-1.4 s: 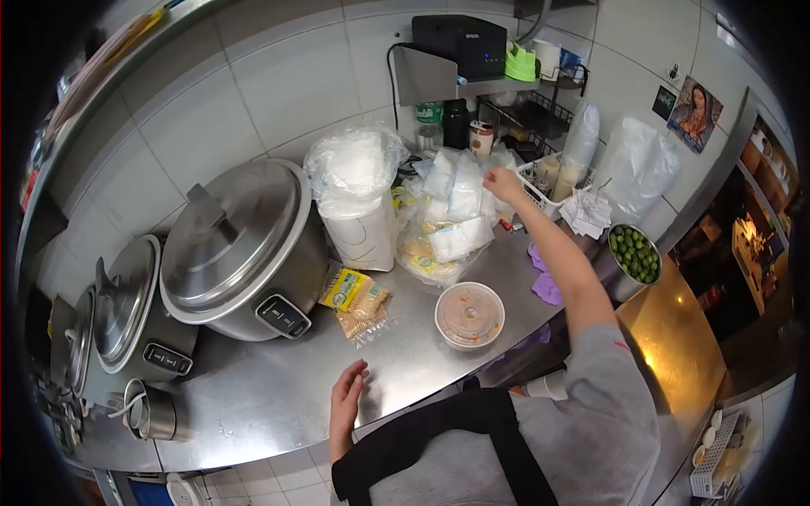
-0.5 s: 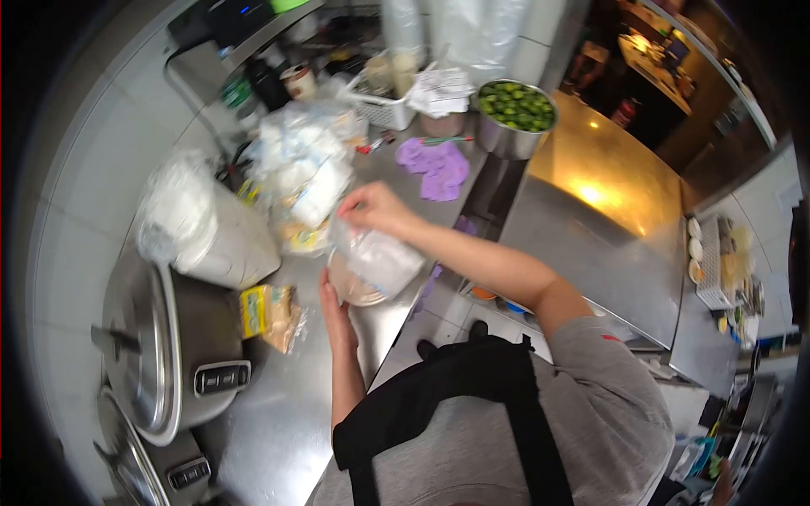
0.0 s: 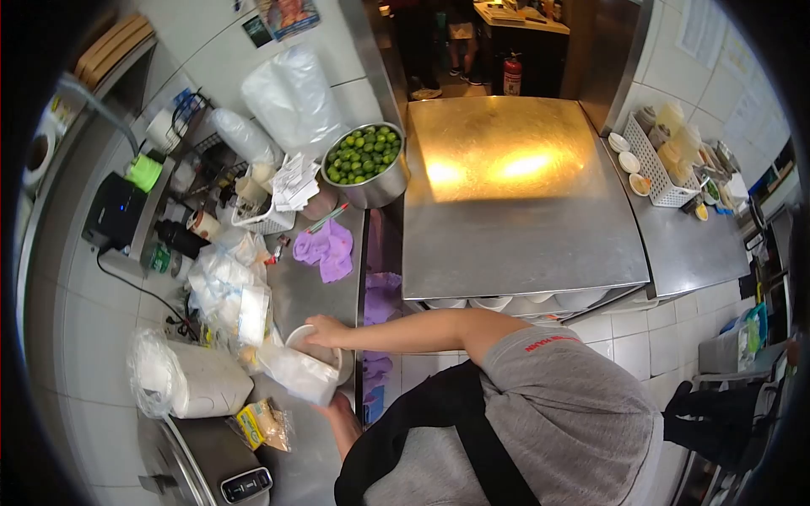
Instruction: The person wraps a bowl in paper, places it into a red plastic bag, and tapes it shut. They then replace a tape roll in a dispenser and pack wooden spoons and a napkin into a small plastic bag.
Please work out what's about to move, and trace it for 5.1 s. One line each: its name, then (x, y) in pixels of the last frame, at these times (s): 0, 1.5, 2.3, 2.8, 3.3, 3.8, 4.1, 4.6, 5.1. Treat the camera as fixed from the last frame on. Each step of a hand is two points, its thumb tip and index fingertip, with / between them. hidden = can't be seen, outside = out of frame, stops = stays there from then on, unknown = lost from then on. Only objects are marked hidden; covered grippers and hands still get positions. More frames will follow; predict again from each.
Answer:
white lidded takeaway bowl: (321, 354) (571, 202) (569, 191) stops
plastic packet with napkin and cutlery: (299, 372) (562, 177) (561, 170) stops
white plastic drawer: hidden hidden hidden hidden (767, 257) (760, 261) (756, 263) (751, 265) (750, 269)
left hand: (297, 382)/(296, 368) (555, 183)/(553, 169) (695, 269)/(698, 242) (710, 338)/(710, 332) (739, 283)/(742, 268) (744, 274)/(742, 260) (742, 277)/(739, 263) (732, 265)/(731, 251) (734, 257)/(728, 247)
right hand: (302, 340)/(305, 328) (579, 232)/(584, 221) (686, 333)/(683, 326) (716, 324)/(713, 320) (700, 335)/(699, 340) (733, 267)/(729, 270) (735, 263)/(727, 271) (717, 273)/(725, 282) (722, 282)/(727, 289)

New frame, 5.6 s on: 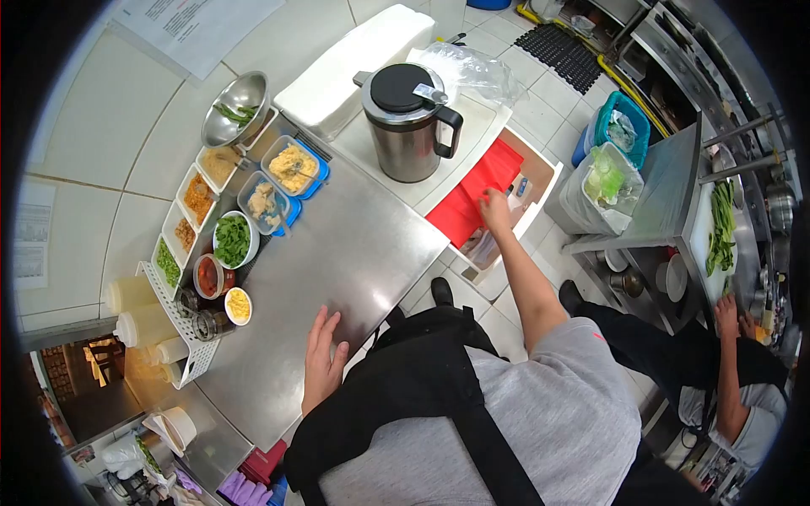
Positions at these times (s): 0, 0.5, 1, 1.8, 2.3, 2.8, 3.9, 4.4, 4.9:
red carrier bag: (478, 190) (475, 265) (386, 255) (268, 469) outside outside (171, 475) stops
left hand: (344, 341)/(334, 315) (406, 308)/(416, 292) (373, 295)/(369, 276) (265, 482)/(257, 473) outside outside (186, 489)/(179, 485) (180, 480)/(179, 480) (182, 487)/(183, 487)
right hand: (481, 201)/(488, 187) (460, 264)/(465, 262) (526, 220)/(517, 221) (395, 349)/(396, 349) outside outside (185, 480)/(181, 475) (187, 481)/(185, 477) (167, 458)/(168, 456)

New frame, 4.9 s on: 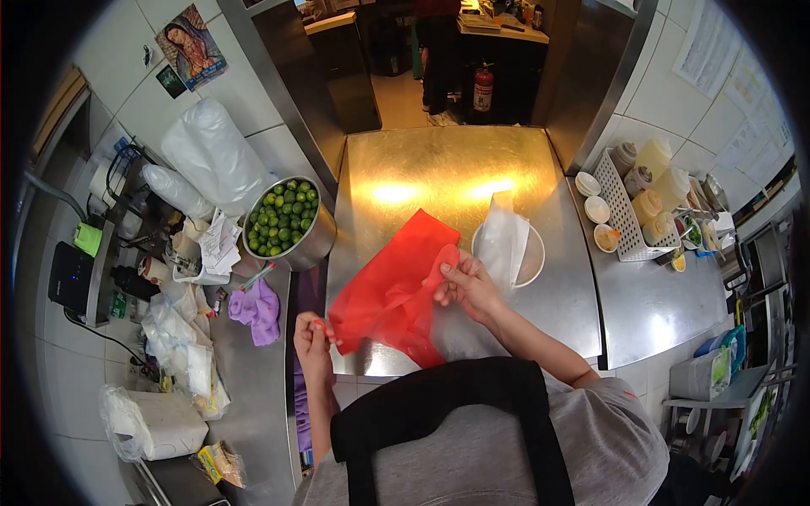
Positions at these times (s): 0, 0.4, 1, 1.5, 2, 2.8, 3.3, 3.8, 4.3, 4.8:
red carrier bag: (395, 288) (388, 302) (420, 285) (423, 284) (427, 315) (362, 322) (375, 328) (396, 313) (399, 311) (407, 315)
left hand: (318, 320)/(320, 321) (277, 346)/(256, 328) (353, 342)/(361, 326) (355, 323)/(359, 312) (359, 384)/(363, 371) (295, 327)/(296, 302) (294, 329)/(296, 299) (332, 310)/(329, 287) (340, 309)/(335, 286) (346, 315)/(343, 295)
right hand: (444, 263)/(441, 261) (484, 244)/(481, 242) (427, 331)/(436, 310) (444, 289)/(430, 278) (481, 281)/(470, 277) (513, 274)/(499, 260) (428, 338)/(424, 332) (552, 235)/(560, 218) (531, 267)/(526, 251) (525, 273)/(515, 275)

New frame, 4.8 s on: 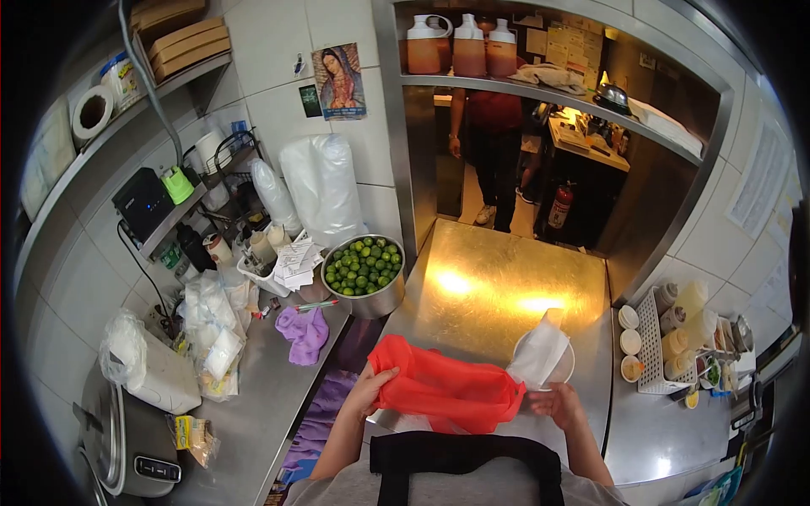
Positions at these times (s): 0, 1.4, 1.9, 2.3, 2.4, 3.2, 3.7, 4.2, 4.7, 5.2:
white lidded takeaway bowl: (544, 359) (485, 389) (487, 387) (498, 380) (503, 377) (497, 359) (504, 368) hidden hidden hidden
plastic packet with napkin and cutlery: (538, 353) (476, 387) (479, 388) (494, 381) (497, 378) (492, 358) hidden hidden hidden hidden
red carrier bag: (445, 386) (458, 389) (474, 394) (495, 383) (497, 375) (509, 345) (530, 354) (522, 331) (584, 278) (589, 278)
left hand: (396, 367)/(397, 350) (445, 367)/(452, 359) (443, 368)/(450, 363) (449, 362)/(456, 357) (438, 358)/(445, 356) (455, 309)/(462, 286) (493, 327)/(494, 294) (412, 363)/(398, 323) (438, 405)/(424, 368) (420, 404)/(415, 390)
right hand: (553, 382)/(543, 382) (508, 399)/(502, 393) (533, 377)/(533, 375) (571, 354)/(570, 353) (577, 347)/(574, 346) (603, 292)/(603, 282) (510, 354)/(504, 343) (505, 345)/(498, 324) (573, 273)/(571, 258) (525, 375)/(525, 382)

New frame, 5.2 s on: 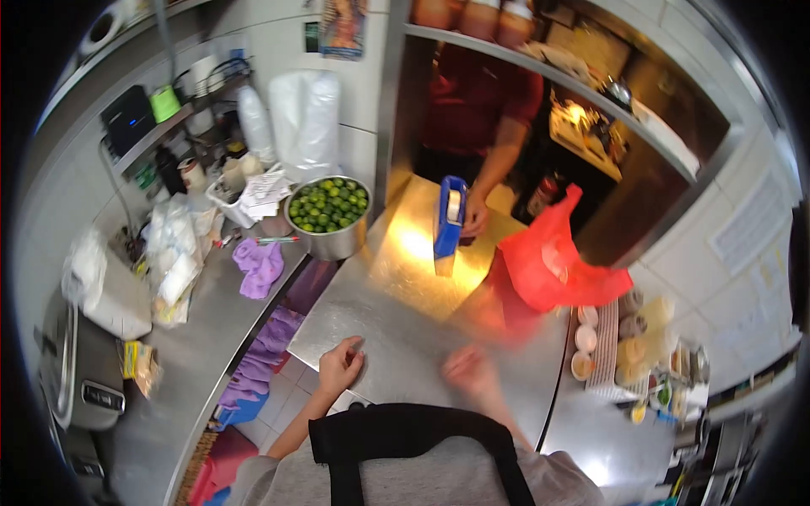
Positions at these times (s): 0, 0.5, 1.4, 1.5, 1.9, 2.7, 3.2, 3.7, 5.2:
green tape dispenser: (165, 104) (165, 104) (165, 104) (165, 104) (165, 104) (165, 104) (165, 104) (163, 105) (167, 323)
left hand: (361, 355)/(358, 340) (355, 356)/(356, 351) (351, 351)/(352, 347) (351, 350)/(351, 346) (351, 353)/(349, 349) (337, 385)/(334, 366) (220, 385)/(215, 365) (172, 401)/(162, 385) (190, 342)/(177, 326)
right hand: (472, 346)/(471, 353) (327, 423)/(329, 421) (338, 431)/(330, 427) (339, 430)/(332, 427) (344, 437)/(336, 438) (338, 373)/(326, 390) (237, 292)/(235, 286) (165, 109)/(181, 87) (189, 320)/(178, 315)

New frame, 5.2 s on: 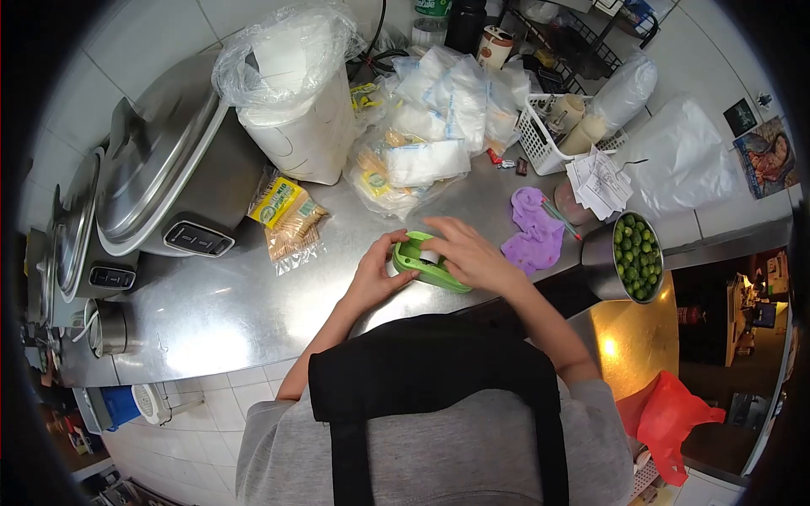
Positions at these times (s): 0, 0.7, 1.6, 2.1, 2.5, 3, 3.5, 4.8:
small white tape roll: (430, 256) (439, 230) (425, 248) (436, 235) (420, 238) (409, 256) (413, 261) (418, 281)
left hand: (417, 275)/(406, 236) (433, 253)/(421, 217) (425, 258)/(420, 237) (420, 237)/(416, 223) (415, 240)/(419, 232) (392, 221)/(429, 230) (408, 232)/(424, 216) (421, 246)/(439, 236)
right hand: (444, 258)/(433, 240) (440, 240)/(431, 214) (431, 258)/(433, 237) (434, 249)/(444, 228) (430, 262)/(434, 250) (413, 272)/(411, 240) (417, 276)/(414, 241) (418, 305)/(416, 269)

